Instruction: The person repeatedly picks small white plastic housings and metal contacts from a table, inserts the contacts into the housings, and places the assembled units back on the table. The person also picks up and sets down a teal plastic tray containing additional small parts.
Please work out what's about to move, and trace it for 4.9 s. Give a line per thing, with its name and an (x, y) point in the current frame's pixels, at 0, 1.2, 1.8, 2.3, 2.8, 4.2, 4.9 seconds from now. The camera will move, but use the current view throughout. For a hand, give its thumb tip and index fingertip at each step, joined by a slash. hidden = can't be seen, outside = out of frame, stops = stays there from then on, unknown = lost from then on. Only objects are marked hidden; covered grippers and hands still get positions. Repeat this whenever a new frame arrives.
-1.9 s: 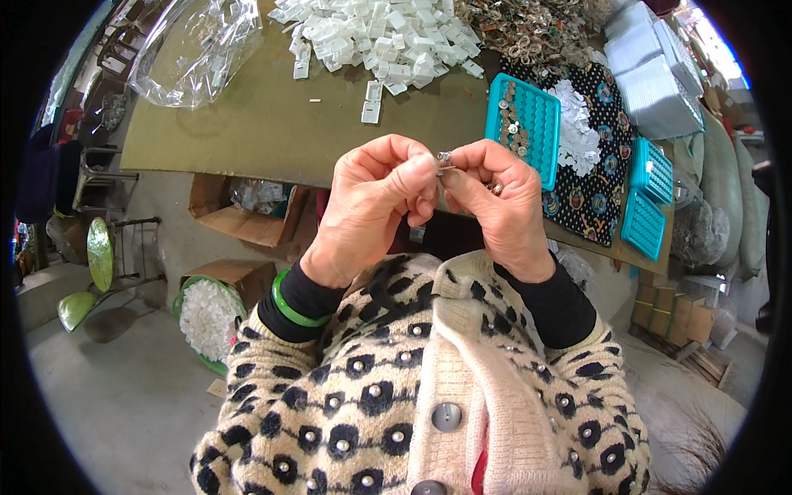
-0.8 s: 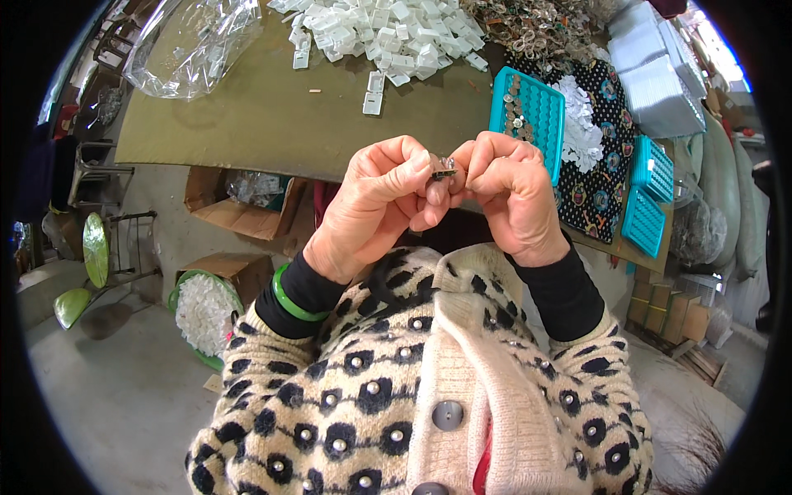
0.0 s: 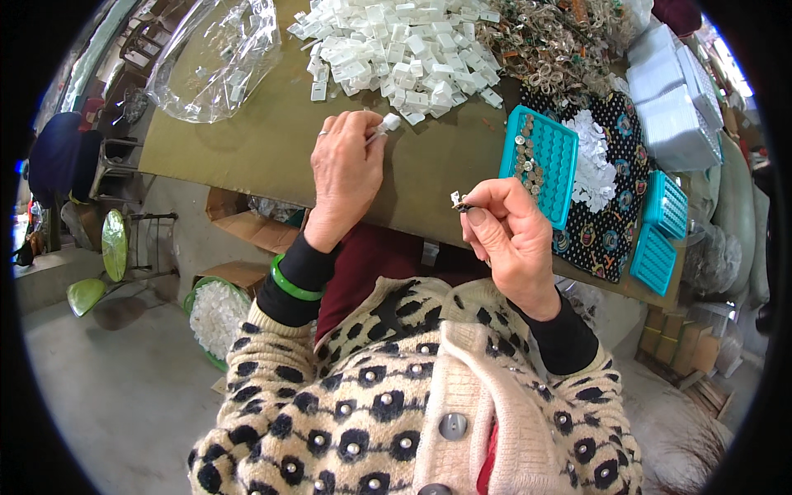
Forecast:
white hinged plastic housing: (386, 126) (423, 166) (413, 171) (423, 165) (439, 160) (406, 175) (444, 191)
small circuit board with coiled wire: (459, 202) (450, 177) (442, 179) (448, 174) (452, 175) (436, 190) (445, 202)
left hand: (385, 138)/(375, 124) (428, 184)/(443, 152) (422, 196)/(418, 165) (430, 189)/(424, 162) (441, 185)/(432, 162) (415, 180)/(419, 155) (444, 203)/(455, 185)
right hand: (467, 212)/(467, 205) (463, 186)/(467, 183) (453, 186)/(456, 184) (457, 183)/(454, 179) (462, 192)/(464, 181) (456, 195)/(459, 192) (540, 157)/(541, 151)

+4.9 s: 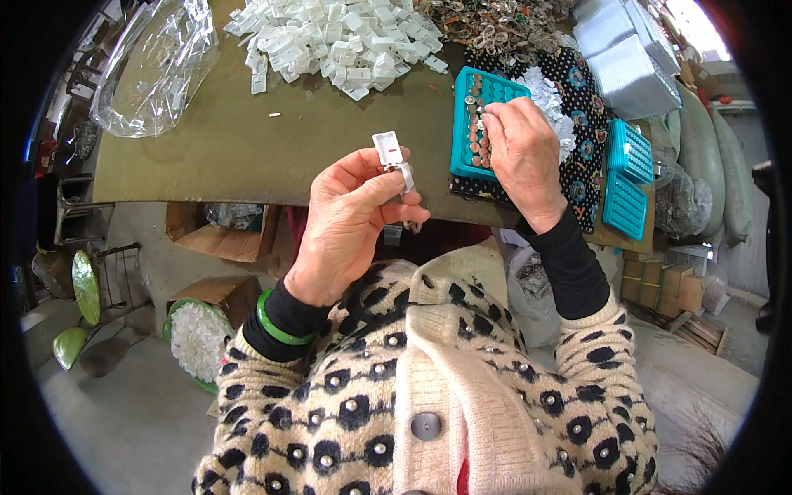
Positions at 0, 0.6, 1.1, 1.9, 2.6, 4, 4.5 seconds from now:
white hinged plastic housing: (394, 160) (419, 155) (432, 139) (446, 148) (448, 145) (432, 157) (422, 162)
small circuit board with coiled wire: (398, 173) (419, 166) (431, 154) (441, 167) (446, 160) (426, 174) (416, 168)
left hand: (397, 174)/(406, 154) (426, 169)/(433, 149) (434, 162)/(434, 130) (442, 179)/(441, 153) (433, 155)/(444, 137) (420, 183)/(417, 166) (401, 170)/(407, 153)
right hand: (492, 116)/(492, 110) (507, 131)/(506, 124) (501, 134)/(501, 130) (458, 167)/(457, 158) (508, 159)/(507, 146) (432, 166)/(427, 123) (437, 147)/(434, 130)

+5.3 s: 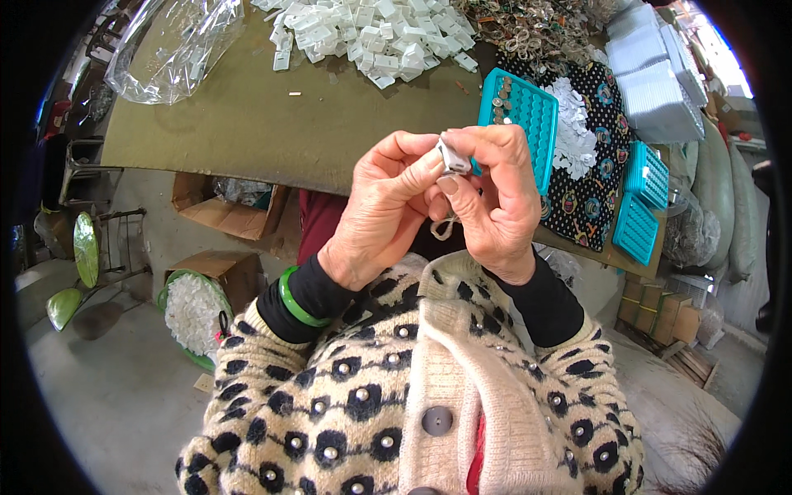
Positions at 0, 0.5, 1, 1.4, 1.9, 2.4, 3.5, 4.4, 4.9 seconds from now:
white hinged plastic housing: (453, 157) (457, 176) (426, 173) (442, 167) (457, 172) (452, 170) (462, 182) (460, 188) (472, 197)
small white insulating tab: hidden hidden hidden hidden hidden (545, 161) (480, 184) (468, 184) hidden
left hand: (429, 148)/(436, 144) (433, 156)/(435, 177) (417, 164)/(419, 159) (427, 162)/(433, 151) (447, 165)/(450, 158) (441, 162)/(446, 154) (441, 171)/(461, 156) (447, 173)/(454, 166) (462, 181)/(464, 177)
right hand: (443, 178)/(452, 145) (435, 180)/(457, 160) (425, 212)/(437, 160) (568, 180)/(563, 156) (581, 202)/(585, 195) (550, 172)/(554, 165) (492, 182)/(496, 178) (475, 187)/(482, 186) (477, 207)/(492, 198)

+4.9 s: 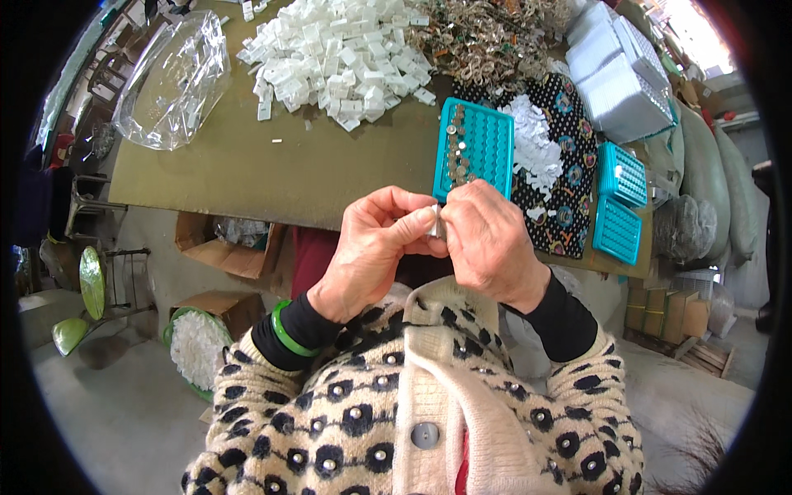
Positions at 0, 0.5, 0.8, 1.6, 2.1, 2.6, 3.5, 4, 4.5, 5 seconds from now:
white hinged plastic housing: (437, 222) (407, 189) (411, 191) (372, 178) (345, 170) (367, 187) (370, 239) (363, 212) (358, 188) (353, 165)
white hinged plastic housing: (265, 103) (265, 103) (265, 103) (265, 103) (265, 103) (265, 103) (265, 103) (263, 89) (269, 111) (381, 148)
small circuit board with coiled wire: hidden hidden hidden (441, 69) (391, 158) (415, 172) (405, 212) (388, 192) (375, 192) (406, 174)
left hand: (426, 208)/(429, 204) (406, 177)/(404, 175) (409, 183)/(416, 177) (387, 161)/(400, 158) (375, 156)/(385, 143) (402, 177)/(402, 176) (378, 202)/(385, 216) (270, 101)/(258, 101) (260, 117)/(262, 104) (377, 166)/(385, 134)
right hand: (443, 230)/(454, 220) (456, 80)/(464, 82) (421, 36)/(434, 36) (468, 46)/(467, 57) (428, 160)/(427, 147) (425, 185)/(427, 170) (425, 218)/(430, 221) (396, 200)/(395, 191) (385, 197)/(384, 191) (415, 182)/(412, 176)

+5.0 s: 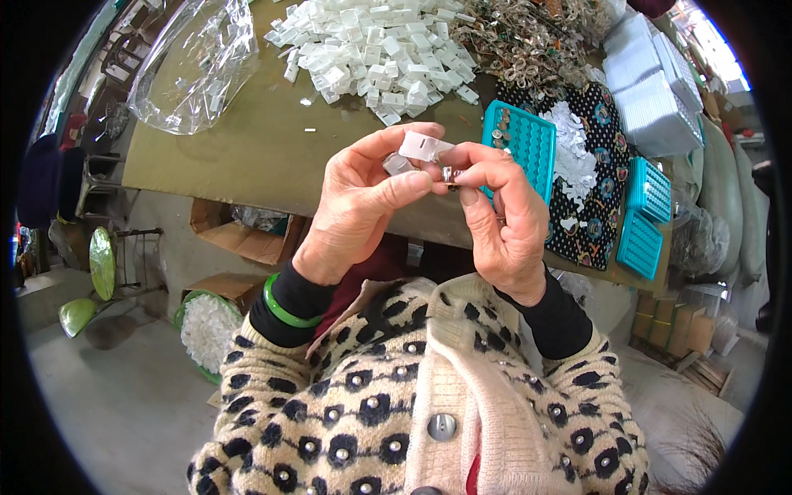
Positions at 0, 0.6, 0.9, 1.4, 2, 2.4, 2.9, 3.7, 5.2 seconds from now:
white hinged plastic housing: (396, 163) (407, 180) (403, 185) (384, 184) (399, 205) hidden hidden (422, 177) (422, 187)
white hinged plastic housing: (426, 148) (437, 156) (436, 161) (411, 162) (411, 162) (411, 162) (443, 182) (451, 158) (458, 159)
small circuit board with coiled wire: (450, 177) (462, 173) (450, 176) (423, 172) (426, 175) (420, 181) (441, 195) (448, 172) (455, 176)
left hand: (422, 168)/(430, 133) (431, 184)/(436, 148) (432, 195)/(429, 160) (422, 185)/(415, 168) (409, 171)/(415, 165) (408, 178)/(414, 152) (441, 194)/(448, 185) (445, 178)/(450, 156) (459, 191)/(458, 162)
right hand: (459, 186)/(458, 180) (473, 179)/(476, 174) (463, 180)/(463, 182) (450, 194)/(441, 184) (443, 187)/(450, 181) (452, 207)/(454, 193) (514, 117)/(505, 107) (517, 132)/(505, 119) (470, 182)/(469, 164)

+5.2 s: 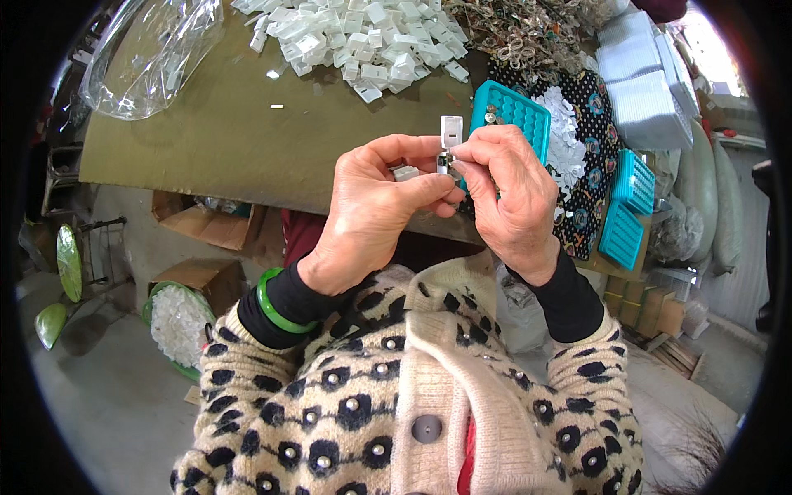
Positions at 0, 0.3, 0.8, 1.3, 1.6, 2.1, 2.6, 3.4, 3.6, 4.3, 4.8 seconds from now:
white hinged plastic housing: (406, 173) (410, 174) (416, 182) (413, 185) (406, 183) (392, 179) (411, 203) (436, 212) (435, 218) (424, 228) hidden
white hinged plastic housing: (449, 144) (456, 146) (451, 132) (447, 131) (446, 136) (449, 147) (446, 157) (459, 186) (460, 191) (449, 191) (404, 170)
small circuit board with coiled wire: (444, 162) (449, 163) (450, 148) (445, 146) (439, 151) (439, 166) (436, 170) hidden hidden hidden hidden
left hand: (448, 179)/(448, 146) (453, 174)/(452, 154) (436, 141)/(447, 128) (428, 151)/(439, 125) (427, 156)/(436, 137) (430, 174)/(432, 152) (421, 164)/(429, 156) (437, 168)/(440, 176) (440, 169)/(436, 190) (428, 177)/(423, 205) (386, 168)/(385, 155)
right hand: (460, 169)/(463, 150) (473, 171)/(475, 160) (492, 111)/(496, 106) (468, 142)/(474, 133) (451, 153)/(458, 145) (449, 165)/(451, 138) (462, 143)/(459, 120) (438, 186)/(454, 158) (433, 191)/(455, 167) (425, 192)/(444, 171) (443, 252)/(457, 196)

